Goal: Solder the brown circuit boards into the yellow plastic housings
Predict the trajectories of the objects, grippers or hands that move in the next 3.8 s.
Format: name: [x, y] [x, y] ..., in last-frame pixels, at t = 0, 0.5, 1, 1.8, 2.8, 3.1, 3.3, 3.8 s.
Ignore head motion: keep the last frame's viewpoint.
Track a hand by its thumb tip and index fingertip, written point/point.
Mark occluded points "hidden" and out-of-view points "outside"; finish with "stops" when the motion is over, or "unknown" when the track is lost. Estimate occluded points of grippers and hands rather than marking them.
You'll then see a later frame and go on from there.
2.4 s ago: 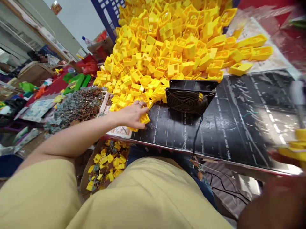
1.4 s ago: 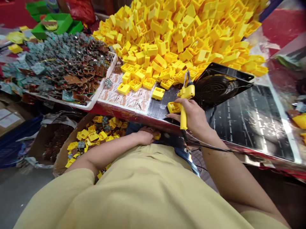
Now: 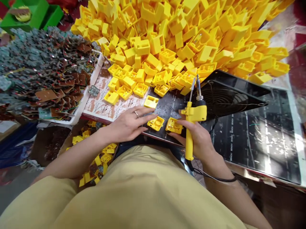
yellow soldering gun: [195, 113] [178, 113] [182, 111] [186, 112] [188, 102] [189, 100] [187, 109] [173, 112]
yellow plastic housing: [151, 102] [153, 106] [142, 119] [150, 119] stops
brown circuit board with wires: hidden hidden hidden hidden hidden [155, 116] [154, 118] [143, 128]
left hand: [148, 127]/[157, 117] [150, 107]/[156, 98] [145, 116]/[147, 102] [132, 90]/[130, 75] [133, 90]/[131, 94] [151, 115]/[150, 117] [148, 116]/[153, 115] [143, 121]/[147, 124]
right hand: [171, 133]/[175, 123] [162, 133]/[164, 122] [162, 131]/[165, 120] [164, 129]/[168, 119] [160, 130]/[170, 115] [160, 120]/[169, 112] [161, 126]/[161, 123] [150, 131]/[157, 125]

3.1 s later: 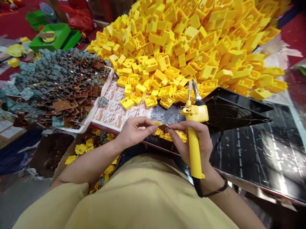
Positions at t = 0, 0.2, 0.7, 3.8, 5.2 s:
yellow soldering gun: [196, 114] [195, 123] [181, 125] [184, 148] [181, 149]
brown circuit board with wires: [163, 128] [162, 130] [150, 140] hidden hidden
left hand: [159, 126]/[157, 128] [157, 128]/[161, 127] [154, 133]/[156, 135] [147, 127]/[147, 128] [146, 126]/[147, 129]
right hand: [167, 132]/[178, 125] [168, 137]/[170, 135] [159, 143]/[166, 136] [189, 160]/[194, 161] [188, 161]/[189, 159]

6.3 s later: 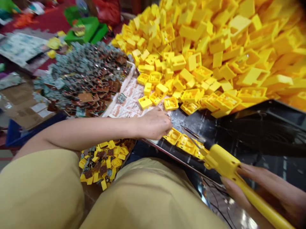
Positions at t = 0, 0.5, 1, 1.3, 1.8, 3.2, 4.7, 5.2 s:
yellow soldering gun: hidden hidden [249, 144] [232, 122] [251, 145] [285, 180] [229, 176] [238, 168]
green-backed circuit board with wires: hidden hidden [144, 42] [190, 139] hidden hidden hidden hidden
left hand: [162, 129]/[161, 132] [152, 84]/[153, 86] [145, 45]/[141, 47] [182, 133]/[186, 141] [211, 154]/[212, 151] [180, 135]/[175, 136] [176, 135]/[176, 133] [178, 128]/[179, 131]

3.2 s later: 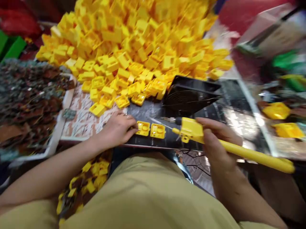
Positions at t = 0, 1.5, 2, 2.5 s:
yellow soldering gun: [192, 130] [171, 145] [175, 136] [174, 138]
left hand: [137, 129]/[135, 132] [135, 130]/[135, 129] [133, 124]/[137, 126] [135, 125]/[134, 126]
right hand: [198, 136]/[196, 123] [177, 156]/[181, 155] [180, 143]/[181, 129] [181, 148]/[180, 136]

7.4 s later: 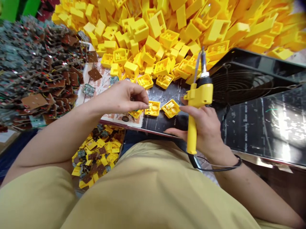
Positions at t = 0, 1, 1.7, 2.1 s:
yellow soldering gun: [200, 95] [216, 136] [212, 135] [204, 135]
left hand: [150, 107]/[146, 107] [162, 111]/[161, 113] stops
right hand: [165, 127]/[178, 107] [223, 150]/[226, 143] [218, 150]/[230, 152] [209, 146]/[221, 151]

